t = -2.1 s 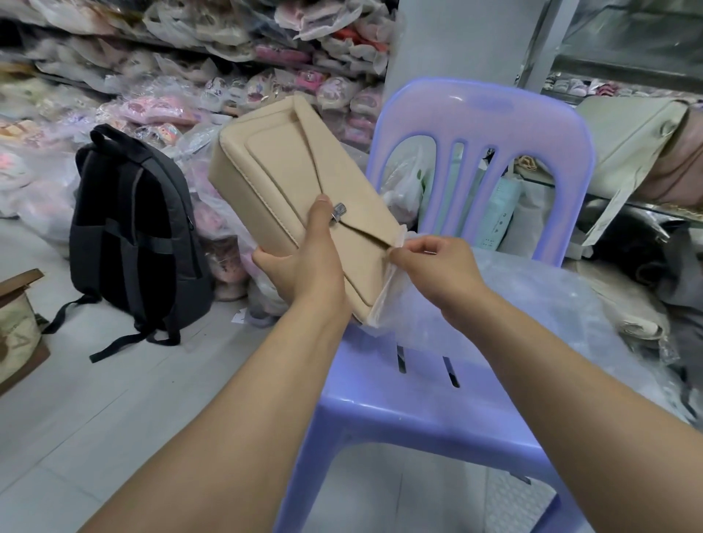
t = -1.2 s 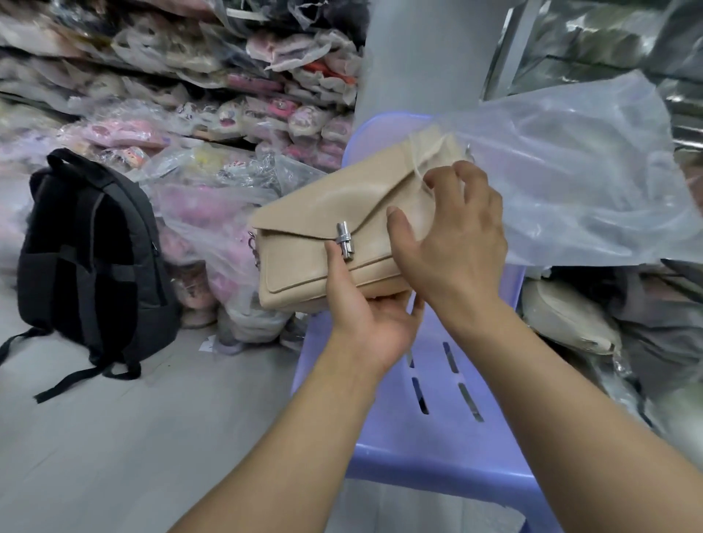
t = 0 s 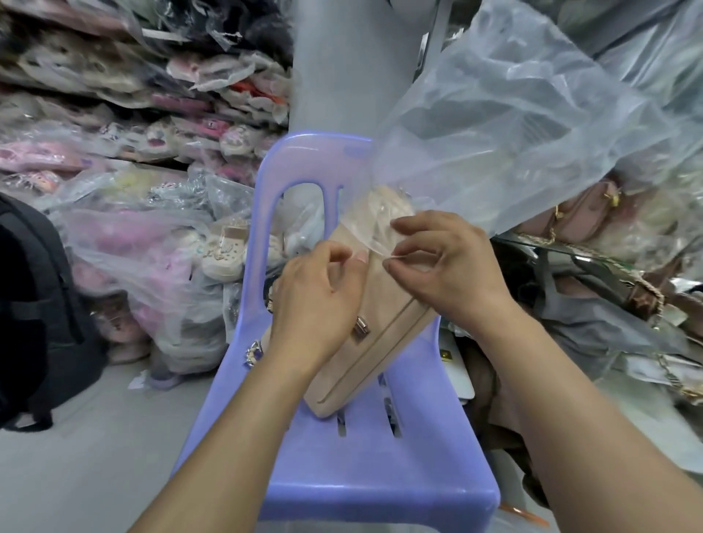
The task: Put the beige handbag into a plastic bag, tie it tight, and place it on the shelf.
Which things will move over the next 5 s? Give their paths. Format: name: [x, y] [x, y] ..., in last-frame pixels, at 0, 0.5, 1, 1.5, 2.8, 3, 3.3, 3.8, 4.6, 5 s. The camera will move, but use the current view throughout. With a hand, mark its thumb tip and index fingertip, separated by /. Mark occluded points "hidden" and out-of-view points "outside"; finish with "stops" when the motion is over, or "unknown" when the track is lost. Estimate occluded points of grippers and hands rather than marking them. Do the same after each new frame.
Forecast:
beige handbag with silver clasp: [362, 299] [348, 297] [357, 298] [339, 291] [358, 294] [352, 292] [355, 293] [350, 290] [354, 293] [349, 290]
frosted Lacoste plastic bag: [511, 132] [461, 110] [417, 120] [396, 110] [415, 149] [421, 150] [413, 151] [386, 157] [387, 168] [404, 168]
left hand: [361, 247]/[355, 258] [332, 201]/[305, 184] [349, 236]/[320, 229] [306, 221]/[284, 203] [344, 246]/[317, 202] [334, 252]/[317, 213] [335, 225]/[315, 226] [338, 245]/[313, 219] [358, 253]/[303, 201] [349, 272]/[309, 226]
right hand: [392, 259]/[396, 256] [385, 260]/[409, 260] [462, 231]/[476, 221] [435, 232]/[427, 228] [429, 277]/[442, 283] [421, 281]/[413, 269] [428, 277]/[432, 283] [416, 277]/[430, 292] [454, 266]/[406, 265] [437, 269]/[396, 274]

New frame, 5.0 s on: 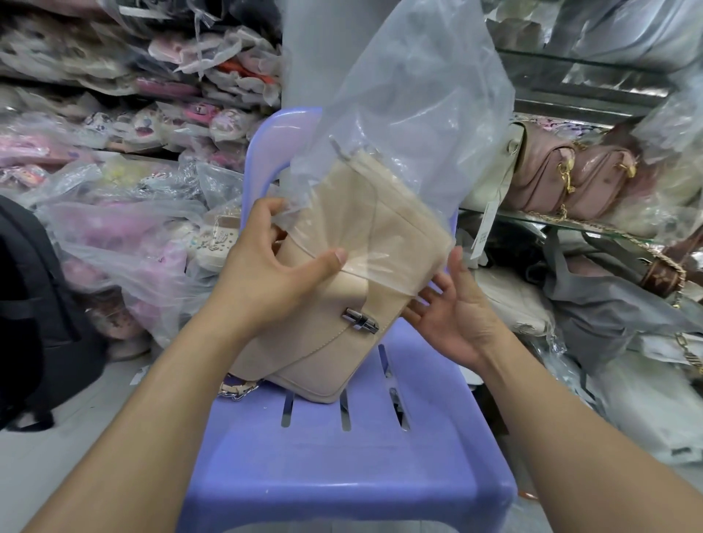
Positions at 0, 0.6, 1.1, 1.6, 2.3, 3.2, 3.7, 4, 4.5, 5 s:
beige handbag with silver clasp: [347, 275] [343, 278] [349, 277] [345, 277] [343, 275] [319, 268] [335, 249] [323, 254] [324, 262] [341, 263]
frosted Lacoste plastic bag: [404, 137] [397, 147] [419, 161] [420, 183] [354, 250] [319, 268] [329, 258] [320, 248] [321, 259] [338, 258]
left hand: [346, 255]/[301, 206] [335, 260]/[302, 224] [344, 253]/[303, 218] [345, 258]/[304, 196] [320, 309]/[291, 267] [295, 248]/[262, 254] [246, 191]/[302, 252] [261, 134]/[276, 170] [316, 168]/[298, 176] [296, 178]/[271, 186]
right hand: [443, 249]/[399, 257] [428, 224]/[402, 239] [384, 279]/[385, 258] [368, 312]/[361, 294] [421, 254]/[398, 255] [343, 298]/[355, 287] [411, 175]/[369, 210] [409, 145]/[398, 187] [360, 163]/[391, 127] [386, 185]/[384, 182]

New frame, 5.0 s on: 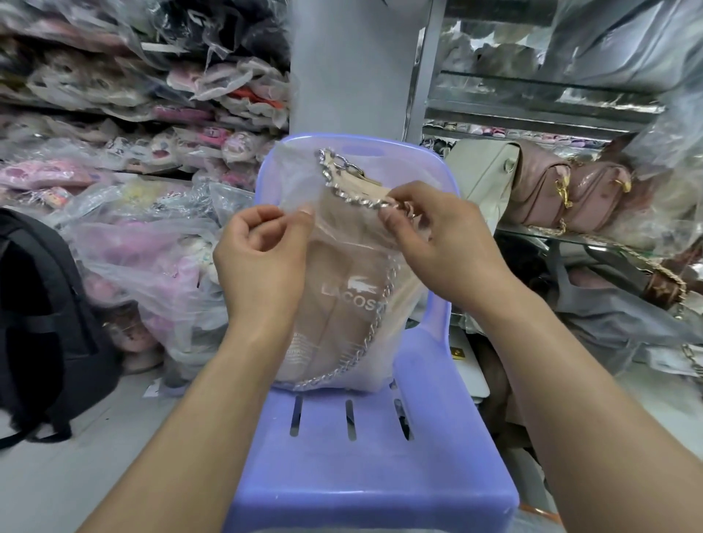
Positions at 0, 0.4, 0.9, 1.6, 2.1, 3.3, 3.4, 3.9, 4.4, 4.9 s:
beige handbag with silver clasp: [346, 280] [348, 282] [339, 278] [330, 282] [336, 293] [356, 288] [358, 291] [346, 305] [356, 315] [363, 293]
frosted Lacoste plastic bag: [343, 275] [342, 274] [337, 271] [326, 274] [336, 281] [352, 277] [353, 279] [352, 288] [363, 291] [363, 273]
left hand: [304, 203]/[282, 211] [264, 191]/[263, 212] [257, 172]/[256, 199] [244, 156]/[234, 142] [258, 164]/[259, 146] [284, 172]/[284, 165] [286, 173]/[285, 165] [283, 167]/[276, 156] [264, 155]/[278, 151] [294, 130]/[305, 134]
right hand: [386, 208]/[385, 204] [373, 199]/[390, 203] [371, 180]/[372, 193] [364, 199]/[296, 195] [345, 199]/[295, 165] [374, 139]/[397, 184] [374, 135]/[389, 161] [246, 121]/[262, 126] [288, 132]/[288, 143] [311, 123]/[313, 135]

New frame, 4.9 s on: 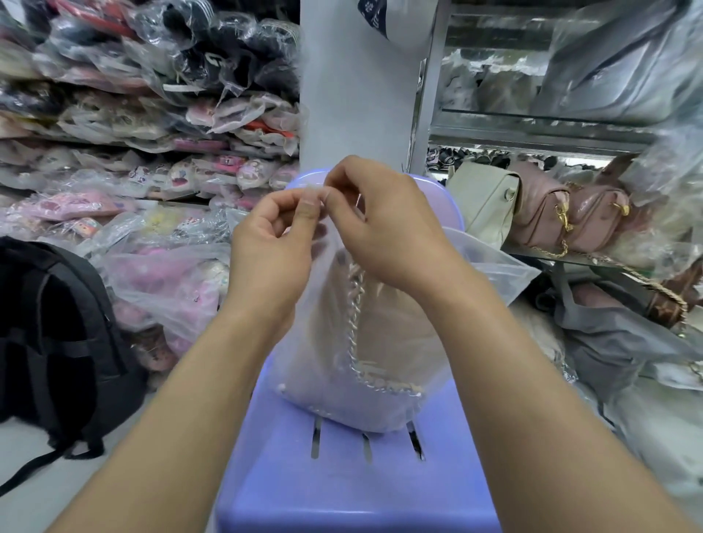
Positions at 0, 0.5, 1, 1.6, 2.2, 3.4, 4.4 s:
beige handbag with silver clasp: [376, 335] [384, 303] [373, 295] [381, 299] [377, 305] [374, 285] [471, 237]
frosted Lacoste plastic bag: [376, 316] [373, 283] [366, 279] [373, 283] [372, 297] [361, 287] [472, 232]
left hand: [312, 194]/[322, 197] [332, 175]/[336, 176] [301, 171]/[306, 172] [306, 170]/[310, 171] [326, 186]/[327, 192] [339, 237]/[340, 238] [391, 187]/[349, 205]
right hand: [327, 190]/[329, 197] [344, 174]/[345, 185] [445, 211]/[444, 218] [481, 226]/[480, 229] [383, 265]/[381, 233] [425, 279]/[415, 316] [561, 224]/[541, 233]

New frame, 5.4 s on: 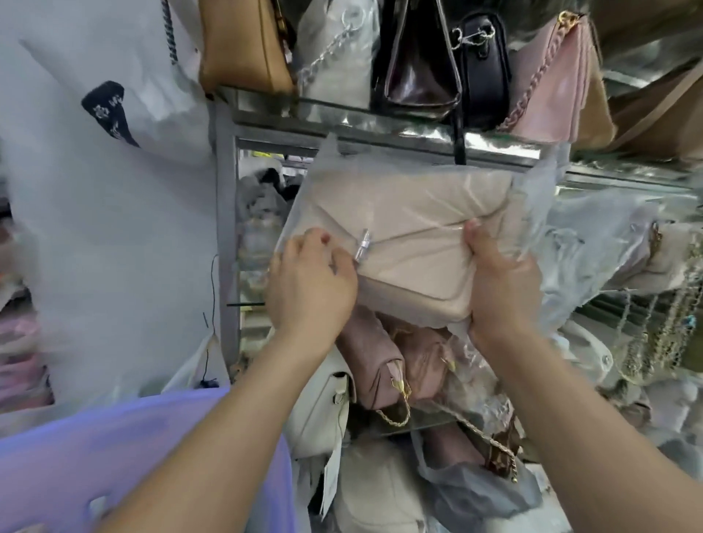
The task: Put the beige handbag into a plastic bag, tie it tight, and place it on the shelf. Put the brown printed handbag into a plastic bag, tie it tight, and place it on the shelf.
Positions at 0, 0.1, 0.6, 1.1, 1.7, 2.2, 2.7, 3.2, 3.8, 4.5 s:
beige handbag with silver clasp: [409, 240] [416, 233] [386, 221] [373, 230] [361, 235] [361, 249] stops
frosted Lacoste plastic bag: [417, 233] [429, 227] [393, 214] [376, 224] [364, 231] [366, 253] stops
left hand: [336, 245]/[329, 238] [355, 233]/[346, 255] [365, 245]/[342, 229] [352, 247]/[323, 240] [365, 284]/[369, 287] outside outside unknown
right hand: [469, 217]/[489, 223] [460, 204]/[495, 213] [376, 221]/[436, 214] [374, 256]/[443, 222] [405, 302]/[434, 292] outside outside unknown

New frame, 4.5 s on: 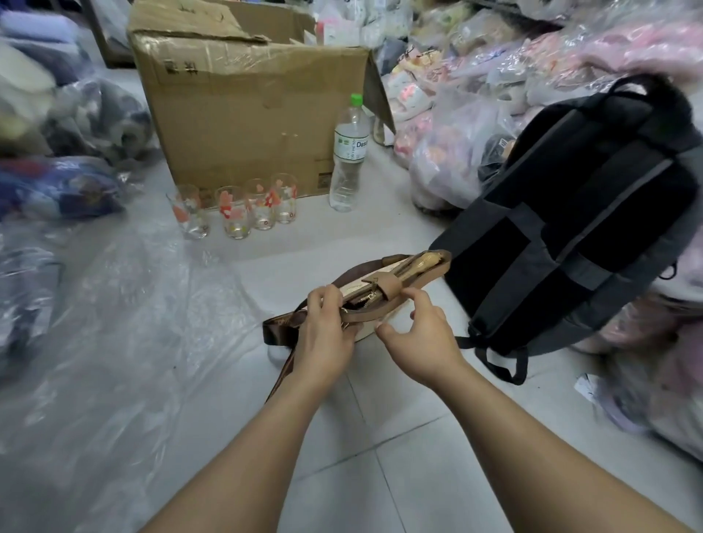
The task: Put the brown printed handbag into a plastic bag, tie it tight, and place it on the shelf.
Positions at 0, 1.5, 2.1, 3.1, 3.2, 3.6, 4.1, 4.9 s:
brown printed handbag: [368, 299] hidden outside outside stops

